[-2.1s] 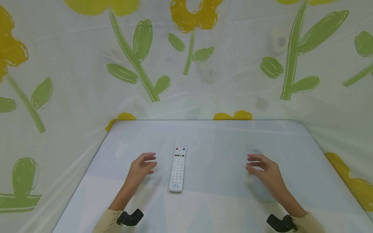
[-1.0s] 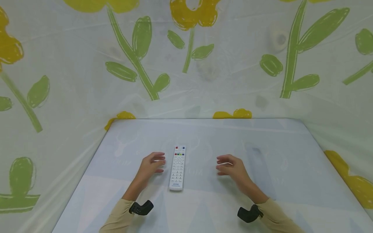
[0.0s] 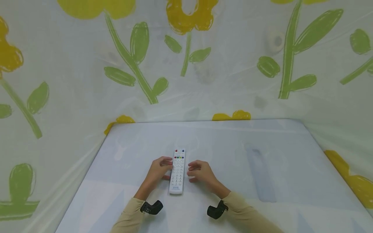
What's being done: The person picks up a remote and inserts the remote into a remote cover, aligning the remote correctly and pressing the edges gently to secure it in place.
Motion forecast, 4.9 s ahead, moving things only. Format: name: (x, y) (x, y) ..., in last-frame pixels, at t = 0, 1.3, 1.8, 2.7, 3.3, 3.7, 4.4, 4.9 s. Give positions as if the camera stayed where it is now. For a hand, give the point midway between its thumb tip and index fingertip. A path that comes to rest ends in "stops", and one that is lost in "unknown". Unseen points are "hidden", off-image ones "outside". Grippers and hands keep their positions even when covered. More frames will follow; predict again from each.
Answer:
white remote control: (178, 171) (180, 169) (184, 166) (192, 163) (197, 161) (202, 160) (209, 160) (214, 161)
left hand: (171, 164) (174, 164) (178, 162) (185, 161) (191, 164) (197, 164) (203, 163) (207, 163)
right hand: (186, 170) (184, 167) (188, 163) (196, 160) (202, 158) (206, 157) (214, 157) (220, 159)

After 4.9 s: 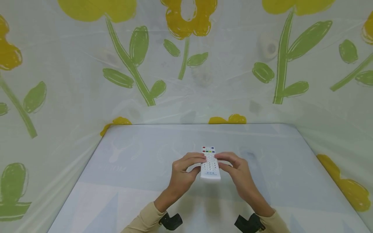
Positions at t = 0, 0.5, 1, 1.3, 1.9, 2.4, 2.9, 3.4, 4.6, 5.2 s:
white remote control: (210, 162) (214, 161) (216, 158) (219, 155) (224, 155) (230, 154) (234, 153) (242, 151) (251, 147) (251, 142)
left hand: (203, 164) (207, 161) (211, 160) (214, 156) (217, 150) (223, 150) (227, 148) (235, 145) (246, 141) (245, 137)
right hand: (216, 160) (217, 161) (220, 160) (223, 159) (230, 155) (236, 152) (239, 150) (246, 148) (256, 144) (255, 139)

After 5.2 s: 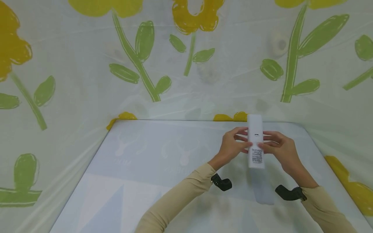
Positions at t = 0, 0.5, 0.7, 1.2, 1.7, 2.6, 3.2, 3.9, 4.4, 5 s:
right hand: (261, 138) (263, 135) (264, 135) (266, 135) (266, 136) (262, 141) (262, 150) (260, 161) (262, 165) (264, 167)

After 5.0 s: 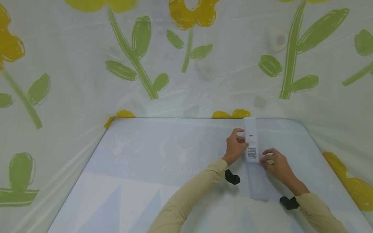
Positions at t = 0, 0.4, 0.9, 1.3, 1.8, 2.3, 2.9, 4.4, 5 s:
white remote control: (251, 140) (254, 141) (255, 141) (255, 142) (255, 143) (256, 143) (257, 143) (256, 135) (249, 130)
translucent remote cover: (256, 171) (257, 171) (258, 172) (257, 172) (257, 173) (254, 173) (254, 173) (251, 168) (244, 164)
left hand: (246, 137) (249, 137) (249, 136) (250, 139) (249, 148) (250, 147) (252, 148) (249, 140) (241, 135)
right hand: (262, 164) (261, 159) (260, 155) (259, 154) (261, 153) (261, 154) (263, 153) (260, 145) (254, 140)

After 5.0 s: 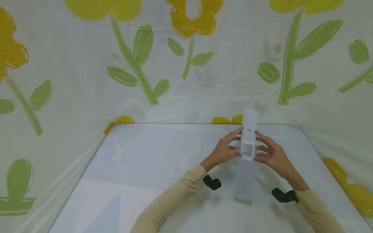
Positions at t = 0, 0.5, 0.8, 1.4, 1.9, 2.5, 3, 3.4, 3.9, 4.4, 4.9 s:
white remote control: (249, 135) (244, 133) (242, 133) (239, 132) (234, 132) (230, 132) (227, 133) stops
translucent remote cover: (245, 169) (240, 167) (238, 167) (235, 166) (231, 165) (227, 166) (225, 167) stops
left hand: (242, 140) (236, 139) (234, 139) (232, 139) (228, 137) (223, 137) (221, 138) stops
right hand: (254, 145) (248, 143) (246, 143) (244, 142) (240, 140) (235, 139) (233, 139) stops

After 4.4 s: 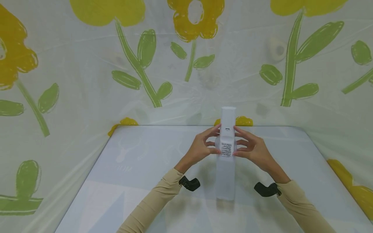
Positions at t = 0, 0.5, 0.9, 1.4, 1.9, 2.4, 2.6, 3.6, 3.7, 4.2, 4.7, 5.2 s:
white remote control: (227, 134) (228, 134) (228, 135) (227, 136) (225, 135) (223, 135) (223, 136) (221, 135) (221, 135) (220, 138) stops
translucent remote cover: (226, 168) (226, 168) (226, 169) (225, 169) (223, 168) (222, 168) (221, 168) (220, 168) (220, 168) (219, 171) stops
left hand: (221, 138) (221, 138) (221, 139) (220, 139) (218, 139) (216, 139) (216, 138) (214, 139) stops
right hand: (233, 140) (233, 140) (233, 141) (233, 141) (231, 141) (229, 141) (229, 141) (227, 140) (227, 139) (226, 140) stops

